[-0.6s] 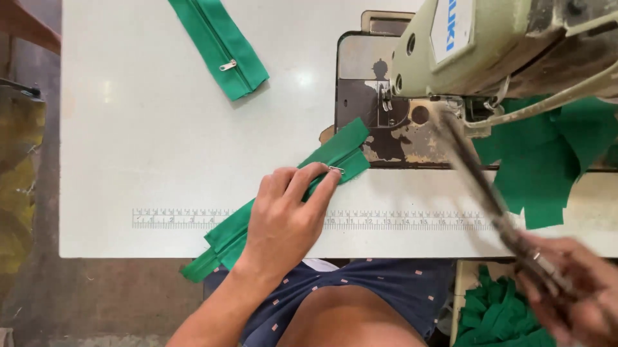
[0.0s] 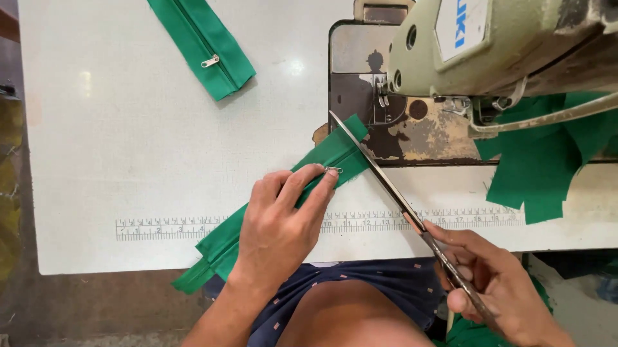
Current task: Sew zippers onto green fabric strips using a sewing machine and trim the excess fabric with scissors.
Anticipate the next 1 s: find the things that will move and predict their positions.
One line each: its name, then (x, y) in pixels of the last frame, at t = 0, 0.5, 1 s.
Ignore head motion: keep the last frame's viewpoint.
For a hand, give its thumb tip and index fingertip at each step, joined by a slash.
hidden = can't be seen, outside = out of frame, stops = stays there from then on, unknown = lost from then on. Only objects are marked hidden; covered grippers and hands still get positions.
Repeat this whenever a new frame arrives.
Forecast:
large metal scissors: (415, 220) (424, 212) (440, 220)
green zipper strip: (273, 202) (272, 208) (274, 186)
left hand: (328, 184)/(333, 174) (331, 185)/(331, 167) (344, 300)/(317, 254)
right hand: (449, 282)/(431, 225) (437, 275)/(436, 210) (474, 286)/(460, 262)

